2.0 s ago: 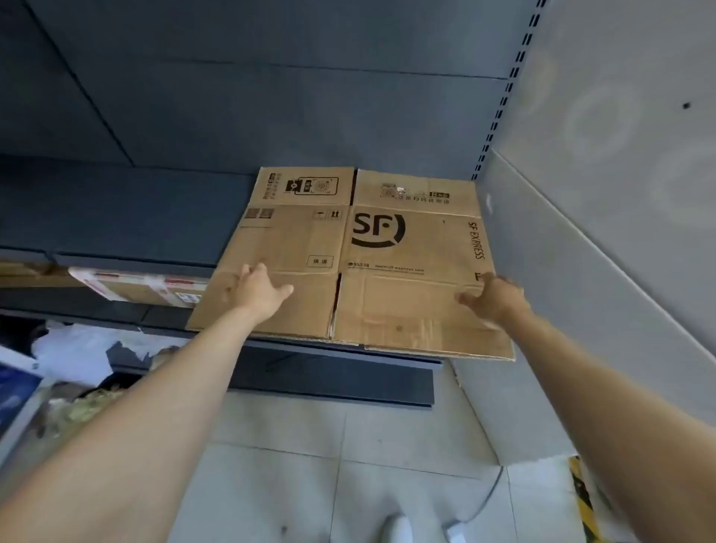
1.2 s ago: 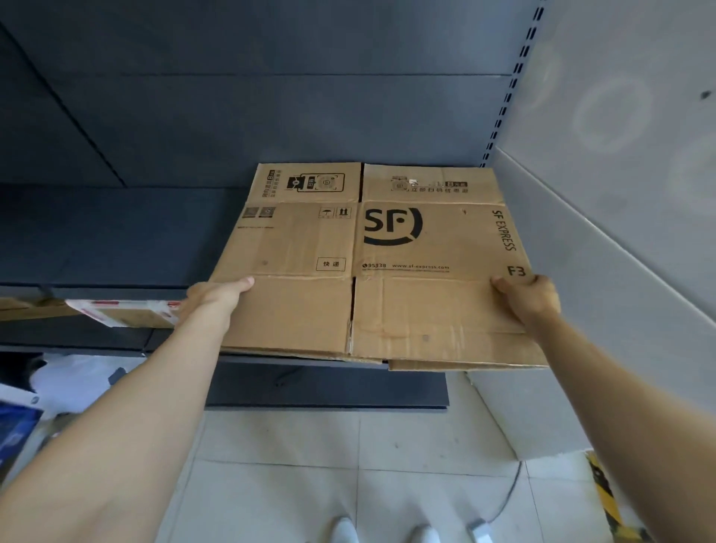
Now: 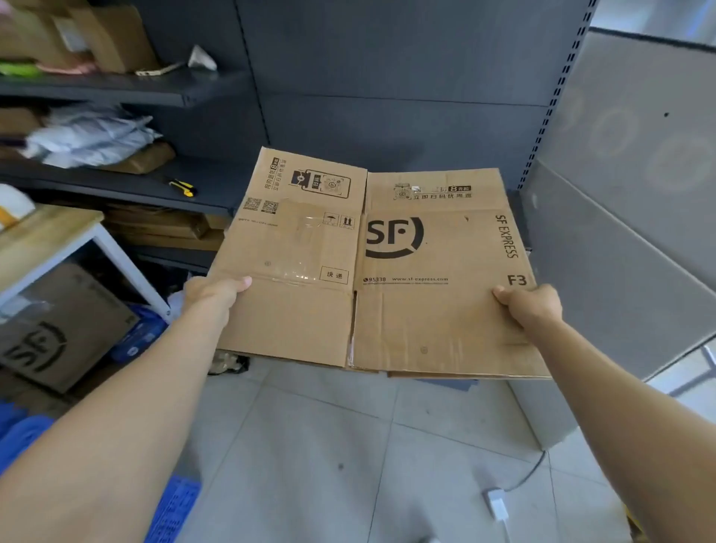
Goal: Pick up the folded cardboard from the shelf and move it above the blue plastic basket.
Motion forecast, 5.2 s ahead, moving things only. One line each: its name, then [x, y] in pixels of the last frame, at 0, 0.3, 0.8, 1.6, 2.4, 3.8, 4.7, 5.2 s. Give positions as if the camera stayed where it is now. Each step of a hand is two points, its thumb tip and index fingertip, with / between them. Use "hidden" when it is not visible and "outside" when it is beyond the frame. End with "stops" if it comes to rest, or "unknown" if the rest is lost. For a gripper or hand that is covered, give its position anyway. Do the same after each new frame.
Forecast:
brown SF Express cardboard carton: [371, 269] [314, 296] [137, 390] outside outside outside outside outside
left hand: [252, 273]/[219, 284] [161, 333]/[115, 355] outside unknown
right hand: [490, 285]/[511, 295] [441, 291]/[464, 293] [324, 321]/[351, 309] outside/[18, 369] outside outside outside outside

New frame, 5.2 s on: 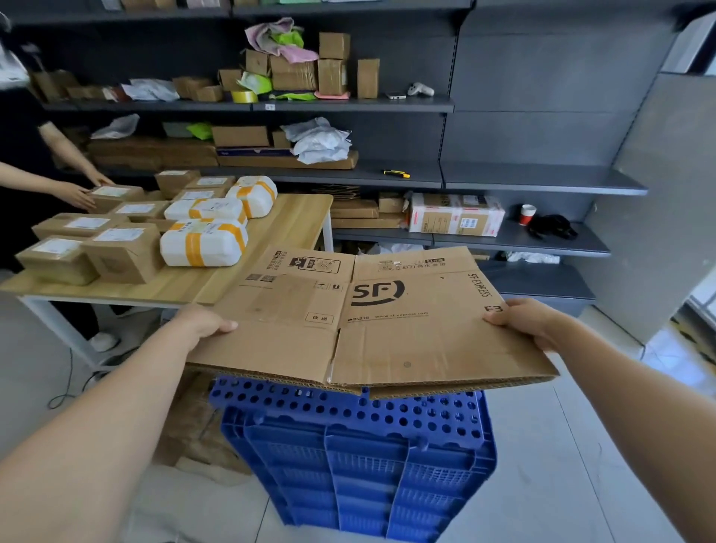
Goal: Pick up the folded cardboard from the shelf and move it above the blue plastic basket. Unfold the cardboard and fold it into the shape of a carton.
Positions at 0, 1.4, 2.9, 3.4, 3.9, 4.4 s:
brown SF Express cardboard carton: [360, 316] [339, 250] [342, 242] [343, 250] [347, 241] [352, 251]
left hand: [241, 325]/[208, 321] [214, 299]/[185, 292] [222, 230]/[195, 232] [199, 171]/[188, 178] [209, 168]/[185, 178] [195, 115]/[176, 144]
right hand: [485, 317]/[490, 316] [488, 278]/[470, 257] [476, 204]/[481, 201] [498, 130]/[500, 152] [509, 132]/[509, 152] [527, 98]/[525, 120]

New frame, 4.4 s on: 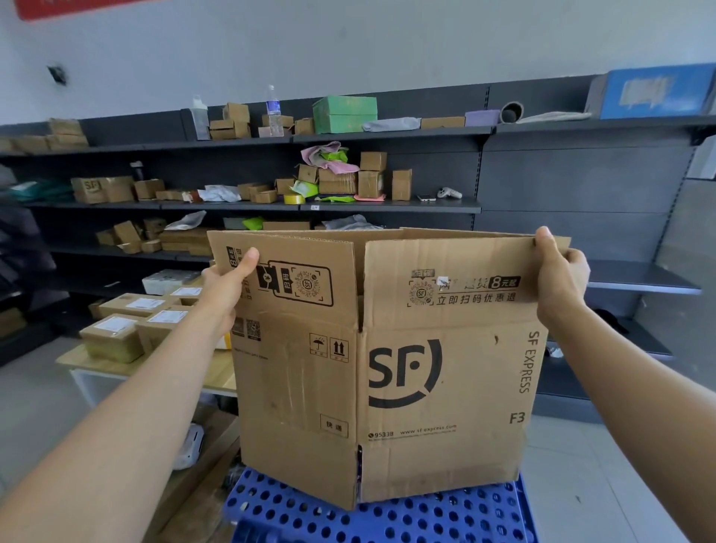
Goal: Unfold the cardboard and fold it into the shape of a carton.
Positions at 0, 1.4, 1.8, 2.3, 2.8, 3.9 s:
brown SF Express cardboard carton: [383, 360] [388, 388] [397, 395] [394, 402] [388, 396] [390, 395]
left hand: [254, 240]/[235, 256] [249, 246]/[248, 251] [257, 246]/[260, 259] [257, 251]/[264, 259] [265, 263]/[268, 253] [251, 295]/[283, 288]
right hand: [548, 226]/[548, 241] [498, 247]/[508, 255] [477, 273]/[485, 292] [489, 271]/[487, 283] [444, 250]/[434, 221] [424, 235]/[454, 251]

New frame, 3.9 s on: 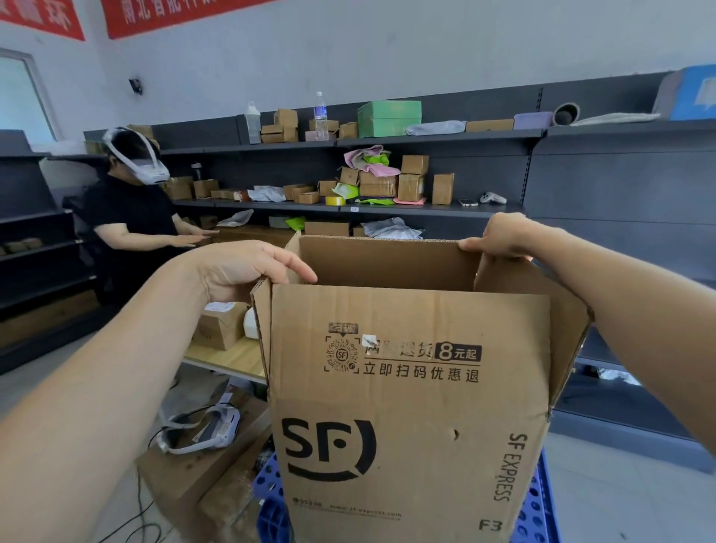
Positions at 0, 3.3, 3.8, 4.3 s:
brown SF Express cardboard carton: [412, 394] [403, 404] [404, 409] [402, 411]
right hand: [457, 240]/[487, 257] [443, 262]/[446, 260] [460, 275]/[459, 290] [463, 239]/[466, 250]

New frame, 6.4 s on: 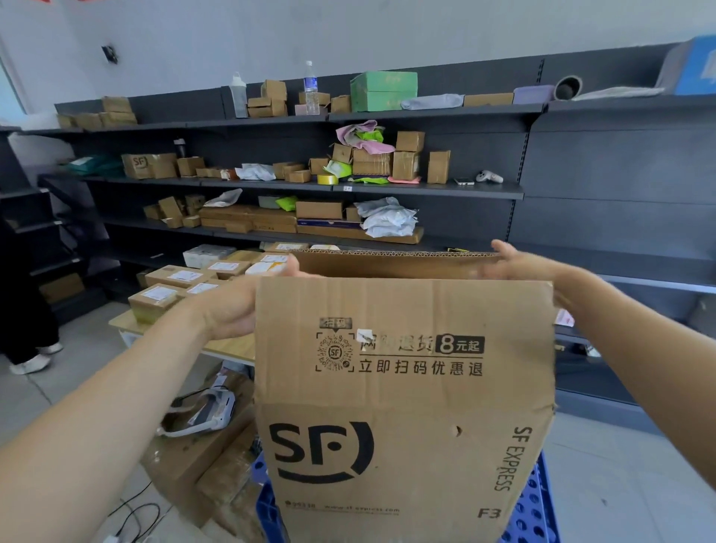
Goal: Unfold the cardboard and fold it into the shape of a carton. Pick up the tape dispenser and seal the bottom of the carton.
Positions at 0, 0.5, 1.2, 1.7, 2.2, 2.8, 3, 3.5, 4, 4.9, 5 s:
brown SF Express cardboard carton: [403, 397] [403, 405] [398, 411] [399, 413] [380, 391] [398, 388] [417, 387] [412, 380] [405, 386] [381, 400] [381, 400]
orange tape dispenser with tape roll: hidden hidden hidden hidden hidden [468, 378] [468, 378] [452, 382] [460, 356] [434, 227] [419, 235]
left hand: [304, 268]/[334, 293] [322, 317]/[302, 232] [336, 325]/[335, 304] [340, 319]/[321, 293] [337, 303]/[325, 281] [328, 300]/[343, 280] [351, 290]/[359, 288] [371, 304]/[361, 290] [363, 307]/[356, 294] [356, 237]/[356, 233] [348, 217]/[354, 218]
right hand: [473, 281]/[485, 246] [464, 217]/[449, 240] [441, 328]/[451, 285] [447, 328]/[473, 283] [440, 318]/[467, 279] [471, 321]/[467, 324] [467, 356]/[461, 354] [468, 391]/[451, 375] [468, 355]/[467, 354] [444, 238]/[431, 214] [431, 246]/[430, 235]

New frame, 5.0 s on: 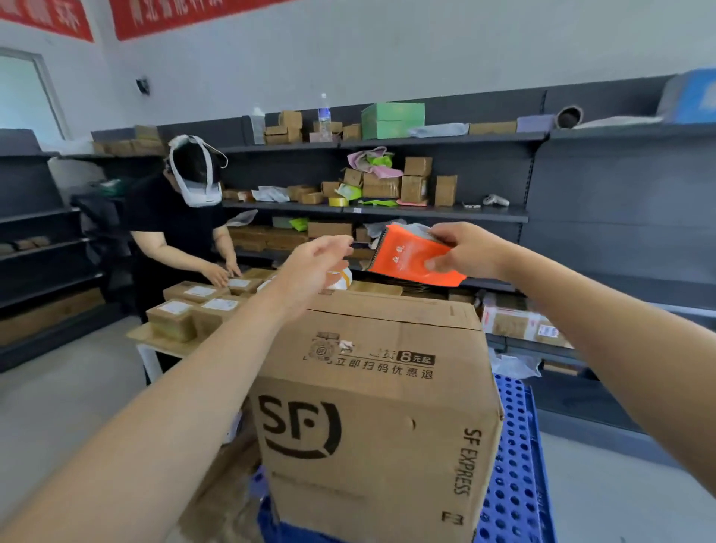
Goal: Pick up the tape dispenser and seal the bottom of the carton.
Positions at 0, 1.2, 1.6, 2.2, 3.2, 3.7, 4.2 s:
orange tape dispenser with tape roll: [414, 255] [380, 254] [362, 268] [367, 267] [376, 268] [447, 272] [461, 295]
left hand: [349, 239]/[355, 239] [326, 242]/[334, 255] [317, 249]/[328, 275] [311, 240]/[331, 275] [327, 253]/[326, 253] [267, 258]/[269, 261] [261, 272]/[245, 278]
right hand: [425, 266]/[423, 256] [374, 253]/[375, 247] [354, 265]/[365, 267] [360, 253]/[365, 262] [373, 251]/[369, 260] [421, 254]/[437, 266] [429, 284]/[447, 291]

